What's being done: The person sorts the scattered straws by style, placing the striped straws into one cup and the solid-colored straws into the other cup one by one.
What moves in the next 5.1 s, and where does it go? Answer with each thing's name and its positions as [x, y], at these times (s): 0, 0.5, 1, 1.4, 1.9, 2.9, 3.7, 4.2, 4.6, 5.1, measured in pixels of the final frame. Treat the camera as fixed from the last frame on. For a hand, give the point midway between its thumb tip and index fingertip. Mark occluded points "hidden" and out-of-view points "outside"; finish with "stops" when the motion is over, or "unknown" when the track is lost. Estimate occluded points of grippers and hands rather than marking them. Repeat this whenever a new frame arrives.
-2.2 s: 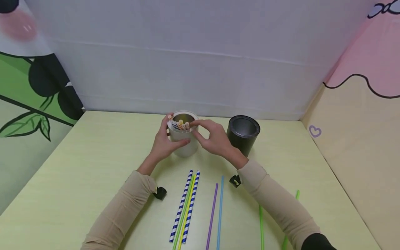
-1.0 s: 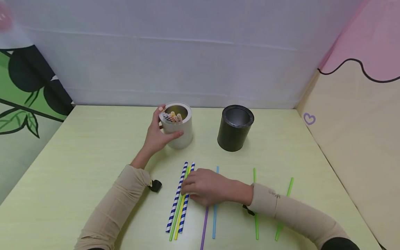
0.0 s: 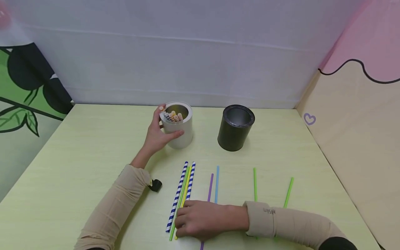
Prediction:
blue and white striped straw: [188, 196] [189, 196] [189, 195] [190, 190] [192, 177] [204, 125] [211, 99] [214, 85] [206, 85] [195, 92]
right hand: [175, 235] [175, 237] [174, 234] [175, 230] [176, 214] [182, 159] [205, 99] [221, 70] [216, 65] [200, 72]

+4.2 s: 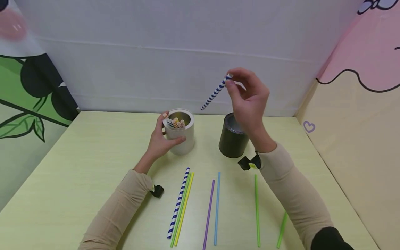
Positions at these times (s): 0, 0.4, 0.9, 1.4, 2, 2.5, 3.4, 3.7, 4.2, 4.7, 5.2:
blue and white striped straw: [216, 92] [208, 92] [198, 99] [189, 109] [186, 116] [185, 118] [182, 121] stops
right hand: [222, 78] [217, 74] [203, 80] [188, 93] [180, 107] [181, 108] [190, 110] [196, 111] [177, 150] [161, 203] [165, 224]

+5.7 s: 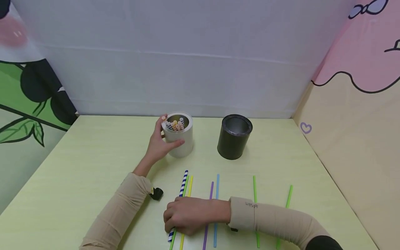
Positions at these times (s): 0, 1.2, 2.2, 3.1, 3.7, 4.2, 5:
blue and white striped straw: [178, 204] [178, 185] [186, 149] [190, 126] [195, 102] [192, 104] [184, 116]
yellow straw: [186, 212] [200, 214] [206, 214] stops
right hand: [167, 228] [167, 213] [173, 179] [181, 146] [194, 94] [190, 95] [178, 111]

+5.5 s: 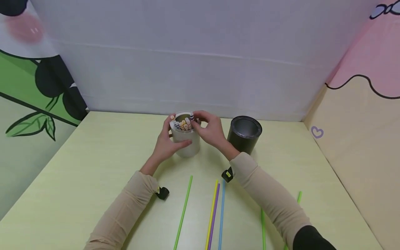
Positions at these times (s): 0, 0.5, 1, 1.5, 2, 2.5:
left hand: [177, 128] [177, 127] [177, 128] [177, 127] [174, 125] [183, 122]
right hand: [186, 118] [195, 111] [216, 108] [245, 116] [240, 126] [241, 126]

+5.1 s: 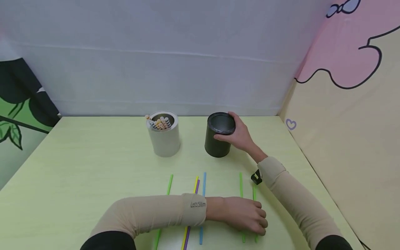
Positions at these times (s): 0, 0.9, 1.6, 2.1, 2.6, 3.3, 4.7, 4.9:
green straw: [255, 210] [242, 185] [241, 172] [238, 141] [231, 119] [213, 105] [214, 119] [214, 120]
yellow straw: [189, 213] [176, 210] stops
purple straw: [191, 216] [177, 215] stops
left hand: [251, 227] [237, 205] [239, 192] [242, 164] [231, 130] [205, 95] [205, 113] [205, 114]

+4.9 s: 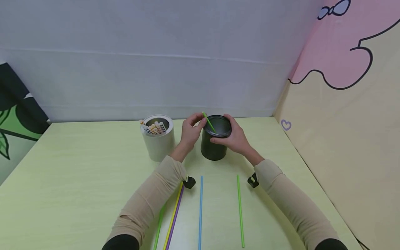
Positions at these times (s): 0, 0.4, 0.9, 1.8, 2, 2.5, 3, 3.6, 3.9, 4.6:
left hand: [201, 117] [201, 118] [198, 116] [197, 109] [204, 117] [232, 163] [242, 213] [237, 240] [231, 236] [227, 231]

